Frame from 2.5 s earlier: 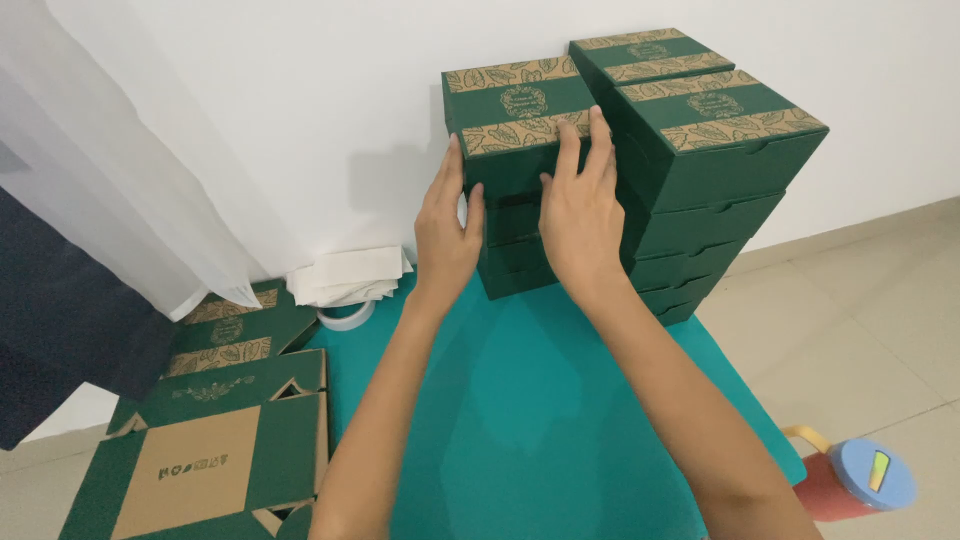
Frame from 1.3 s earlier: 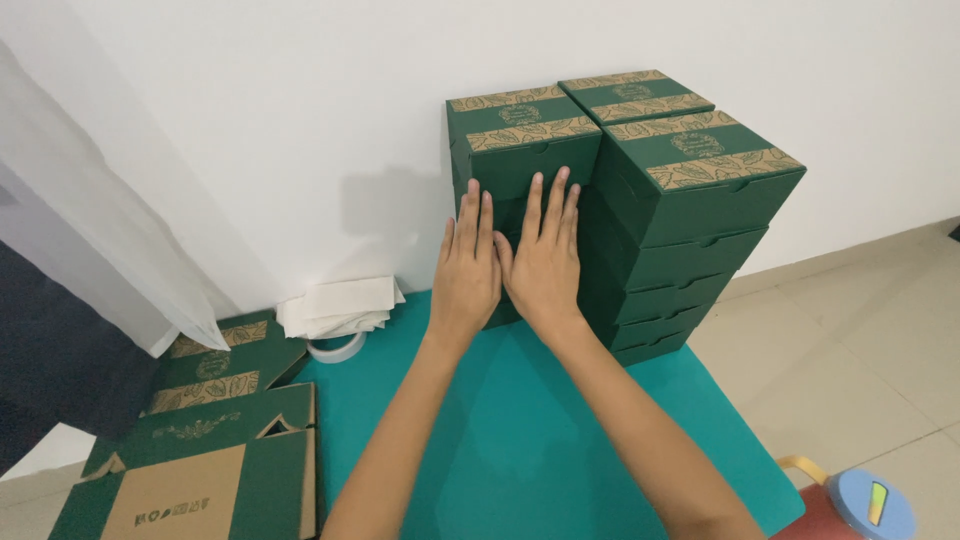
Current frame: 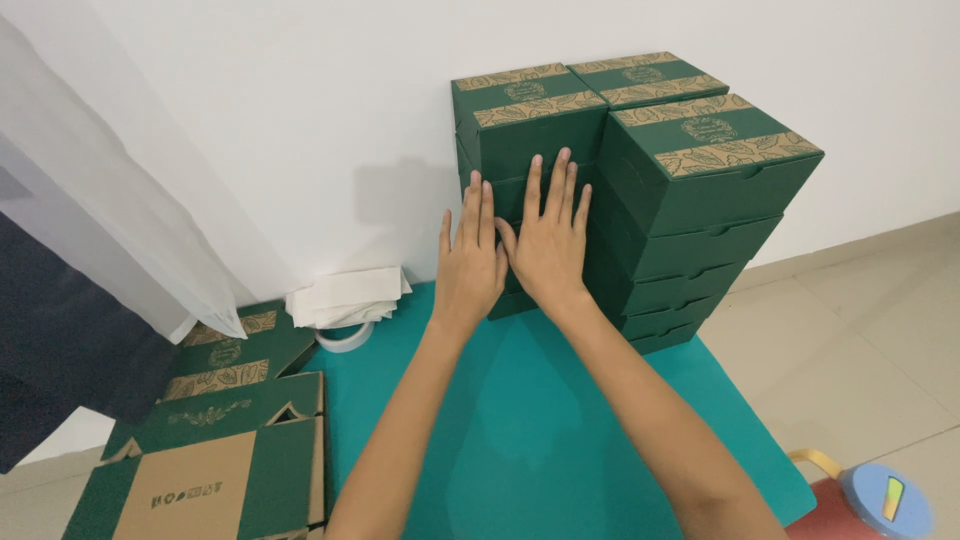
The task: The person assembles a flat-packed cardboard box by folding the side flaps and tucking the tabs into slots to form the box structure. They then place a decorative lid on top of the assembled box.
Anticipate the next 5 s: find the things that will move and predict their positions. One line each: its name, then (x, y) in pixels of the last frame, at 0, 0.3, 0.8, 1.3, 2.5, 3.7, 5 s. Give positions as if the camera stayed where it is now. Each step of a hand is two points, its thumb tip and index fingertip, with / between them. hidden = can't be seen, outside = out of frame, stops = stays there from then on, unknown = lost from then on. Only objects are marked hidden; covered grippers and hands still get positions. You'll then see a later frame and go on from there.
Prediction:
green and brown flat cardboard box blank: (210, 435) (210, 435) (210, 435) (210, 435) (188, 470) (190, 462) (161, 465)
left hand: (498, 240)/(490, 184) (495, 243)/(487, 187) (417, 491)/(396, 433) outside outside outside/(239, 527) outside/(137, 538)
right hand: (495, 218)/(535, 160) (495, 221)/(534, 162) (503, 353)/(535, 308) (496, 352)/(538, 310) outside/(519, 472) outside/(518, 473) outside/(511, 476)

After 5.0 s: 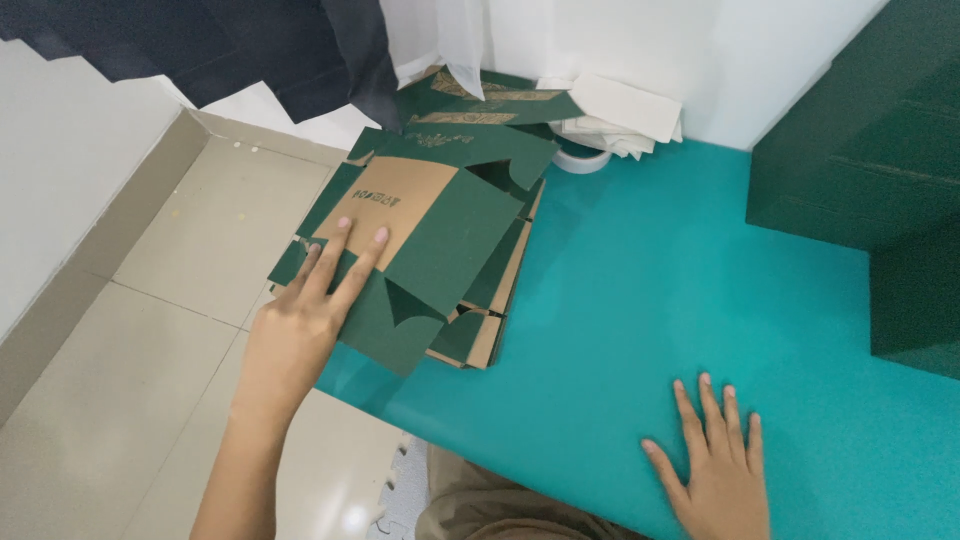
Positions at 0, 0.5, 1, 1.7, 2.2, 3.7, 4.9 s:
green and brown flat cardboard box blank: (413, 187) (494, 207) (630, 353) (649, 354) (658, 348) (657, 342) (657, 334)
left hand: (306, 280)/(380, 240) (410, 356)/(386, 319) (587, 478)/(580, 446) outside/(621, 448) (554, 449)/(584, 443) (584, 429)/(591, 392) (605, 516)/(625, 453)
right hand: (645, 446)/(681, 383) (670, 439)/(706, 366) (745, 447)/(765, 390) (649, 539)/(659, 450) (706, 528)/(679, 491) (690, 461)/(687, 426) (620, 538)/(630, 461)

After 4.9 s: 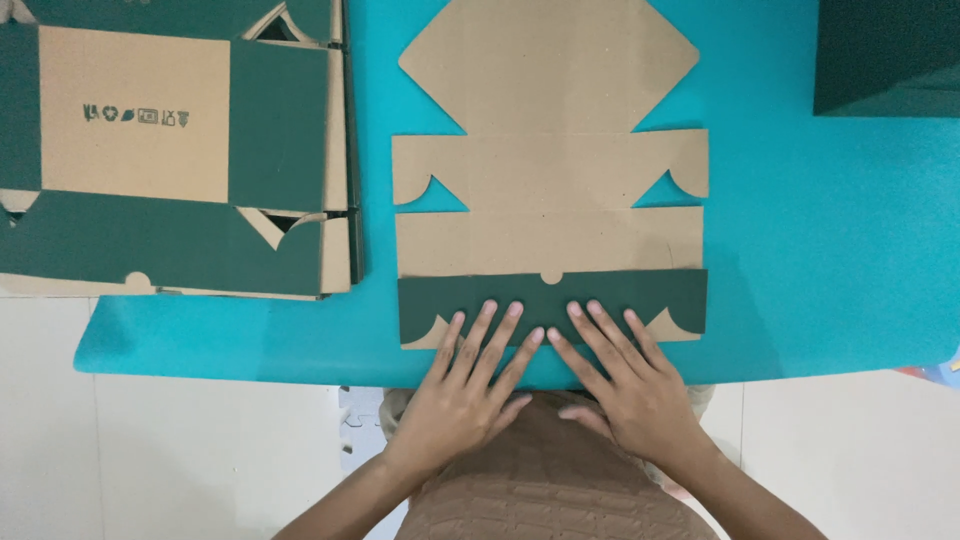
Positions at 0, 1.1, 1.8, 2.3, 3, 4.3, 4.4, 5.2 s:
green and brown flat cardboard box blank: (550, 180) (552, 186) (557, 216) (568, 190) (557, 169) (558, 170) (566, 165) (570, 210)
left hand: (536, 396)/(542, 332) (500, 377)/(500, 330) (523, 400)/(514, 307) (500, 258)/(486, 251) (499, 161)/(492, 118) (564, 281)/(547, 169) (553, 274)/(551, 177) (582, 229)/(574, 133)
right hand: (553, 413)/(550, 335) (625, 365)/(610, 334) (581, 399)/(599, 319) (686, 254)/(693, 243) (622, 163)/(615, 126) (598, 202)/(593, 138) (604, 211)/(610, 143) (633, 268)/(635, 240)

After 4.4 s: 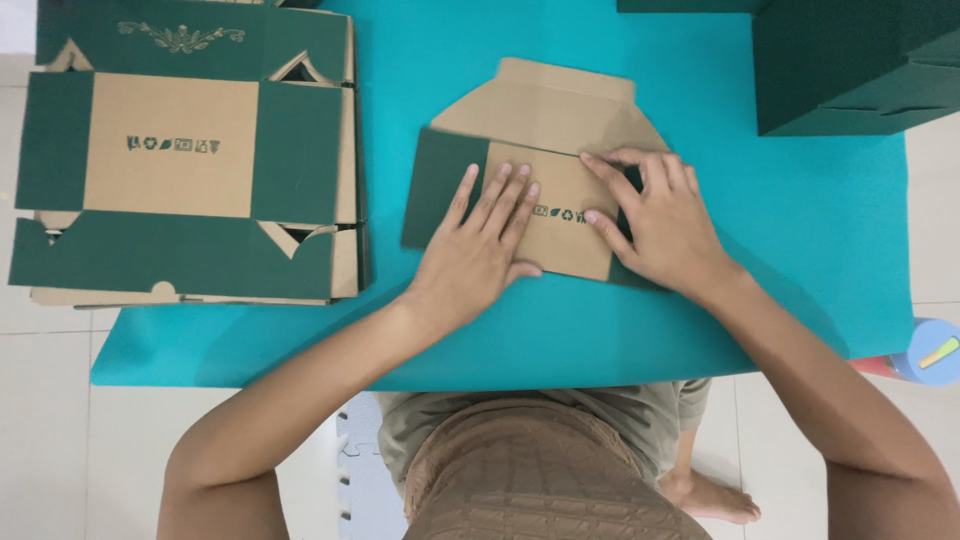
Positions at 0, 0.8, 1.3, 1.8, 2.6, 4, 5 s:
green and brown flat cardboard box blank: (549, 180) (554, 217) stops
left hand: (542, 276)/(537, 190) (566, 234)/(554, 153) (564, 233)/(555, 151) (572, 229)/(557, 151) stops
right hand: (585, 219)/(586, 160) (613, 266)/(613, 242) (667, 230)/(664, 187) (636, 234)/(632, 193) (670, 183)/(640, 146) (680, 238)/(636, 208) (696, 275)/(640, 242)

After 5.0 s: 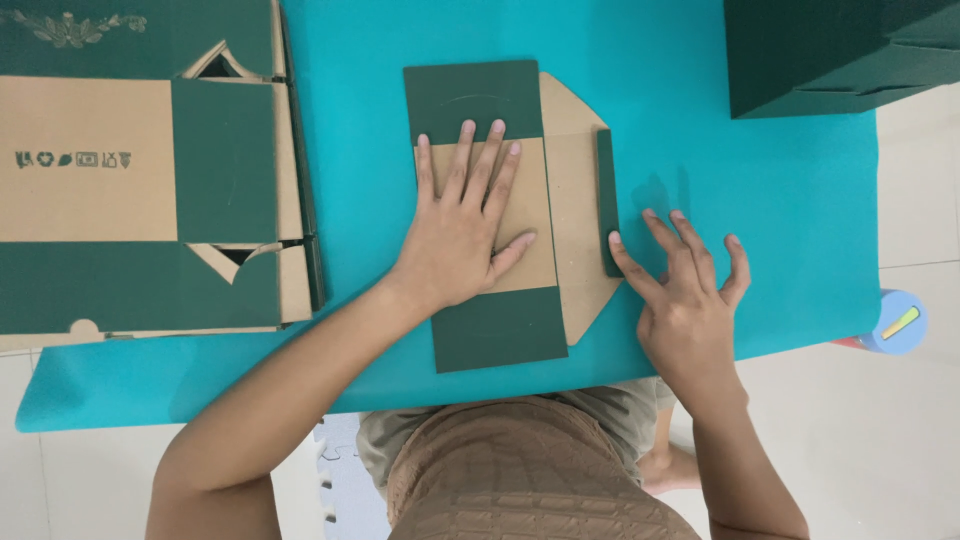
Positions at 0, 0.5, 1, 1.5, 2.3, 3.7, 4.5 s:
green and brown flat cardboard box blank: (516, 214) (516, 215) (514, 216) (512, 223) (551, 202) (532, 247) (532, 200)
left hand: (540, 234)/(520, 143) (539, 233)/(519, 145) (542, 259)/(563, 249) (525, 225)/(529, 180) (552, 245)/(534, 209) (461, 336)/(489, 292) (465, 147)/(460, 84)
right hand: (670, 274)/(611, 242) (671, 313)/(618, 265) (630, 278)/(615, 262) (618, 235)/(634, 219) (655, 222)/(670, 179) (589, 338)/(590, 296) (560, 94)/(571, 82)

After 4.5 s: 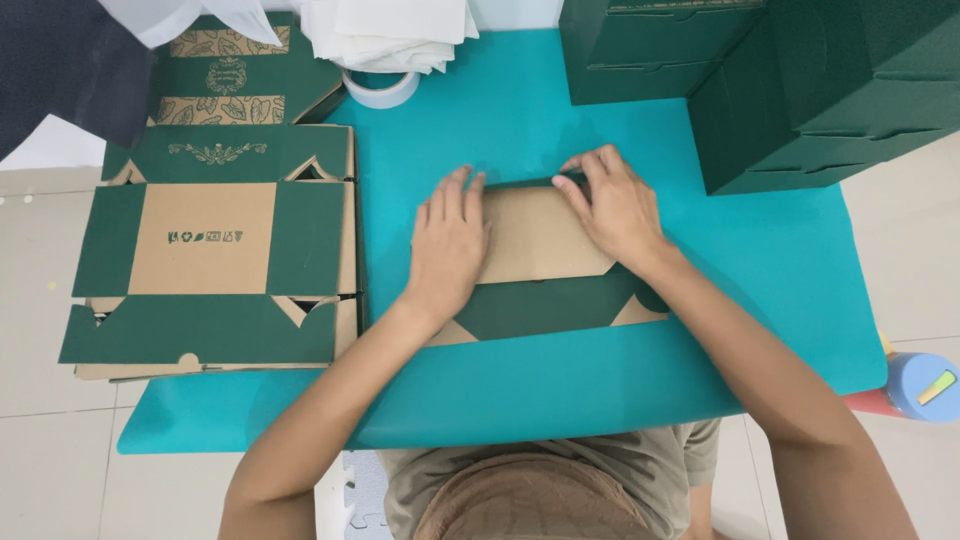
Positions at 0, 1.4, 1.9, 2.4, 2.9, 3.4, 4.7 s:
left hand: (485, 222)/(481, 177) (517, 326)/(520, 269) (508, 320)/(503, 270) (549, 307)/(509, 273) (560, 305)/(564, 257) (559, 302)/(554, 255) (551, 286)/(548, 242)
right hand: (558, 182)/(568, 173) (548, 316)/(539, 274) (577, 301)/(567, 274) (602, 282)/(605, 276) (597, 263)/(606, 242) (568, 273)/(570, 214) (619, 246)/(581, 231)

